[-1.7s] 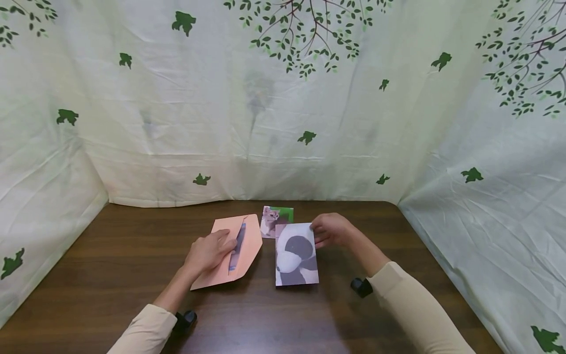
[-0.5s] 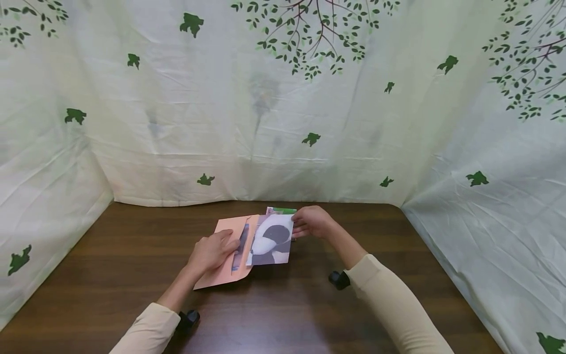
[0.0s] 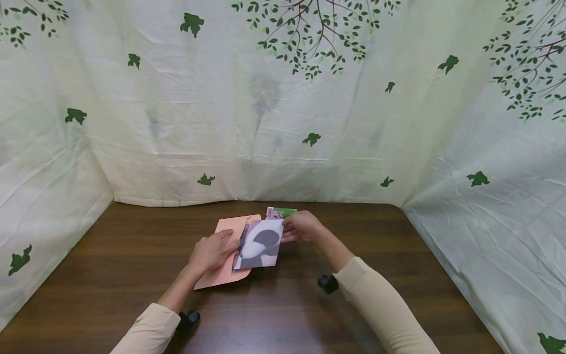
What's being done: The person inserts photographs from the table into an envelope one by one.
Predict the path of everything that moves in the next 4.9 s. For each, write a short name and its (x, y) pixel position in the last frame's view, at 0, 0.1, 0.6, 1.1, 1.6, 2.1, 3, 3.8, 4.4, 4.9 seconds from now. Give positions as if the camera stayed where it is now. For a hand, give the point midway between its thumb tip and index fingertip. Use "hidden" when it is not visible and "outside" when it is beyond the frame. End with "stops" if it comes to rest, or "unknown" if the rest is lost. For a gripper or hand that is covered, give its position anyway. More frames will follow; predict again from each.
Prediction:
gray and white photograph: (260, 244) (259, 245) (256, 246) (253, 247) (249, 247) (245, 247) stops
right hand: (272, 224) (271, 225) (267, 225) (261, 225) (256, 226) (248, 226) (240, 229) (238, 229) (237, 229) (242, 227)

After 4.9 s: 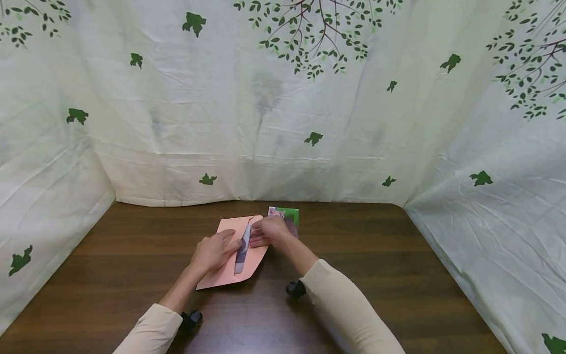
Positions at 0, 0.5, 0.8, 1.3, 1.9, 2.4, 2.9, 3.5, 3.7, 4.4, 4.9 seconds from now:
right hand: (244, 227) (266, 214) (280, 214) (295, 214) (293, 211) (292, 207) (289, 207) (289, 210) stops

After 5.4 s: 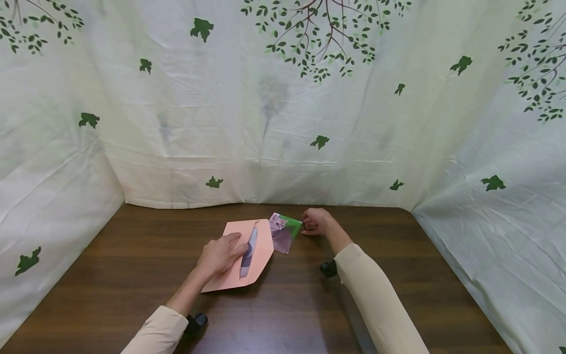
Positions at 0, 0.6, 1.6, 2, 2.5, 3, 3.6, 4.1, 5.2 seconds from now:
right hand: (295, 217) (292, 219) (292, 217) (292, 217) (287, 217) (285, 218) (284, 218) (290, 214) (302, 206)

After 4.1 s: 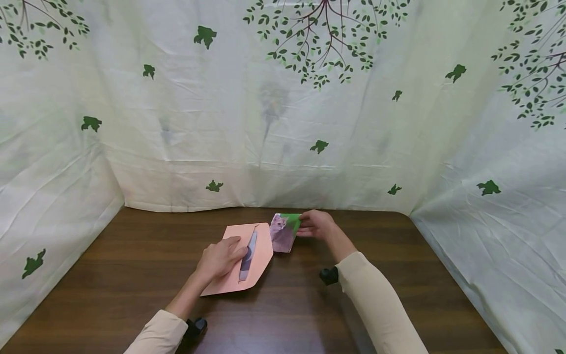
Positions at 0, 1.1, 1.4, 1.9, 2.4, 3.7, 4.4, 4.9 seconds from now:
kitten photograph: (285, 232) (292, 228) (283, 236) (270, 247) (262, 253) (256, 253) (252, 256) (249, 256)
right hand: (290, 217) (301, 209) (291, 216) (279, 229) (270, 234) (260, 233) (252, 238) (247, 240)

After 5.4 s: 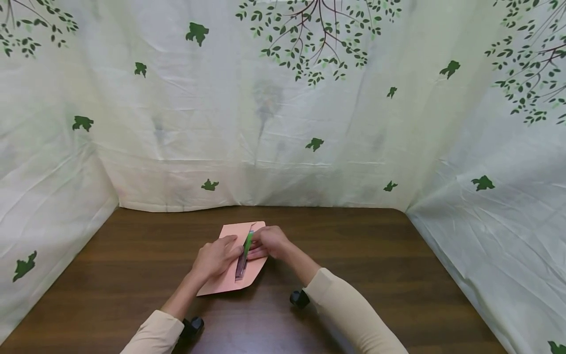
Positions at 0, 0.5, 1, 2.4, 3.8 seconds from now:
right hand: (241, 239) (240, 239) (240, 239) (264, 235) (306, 237)

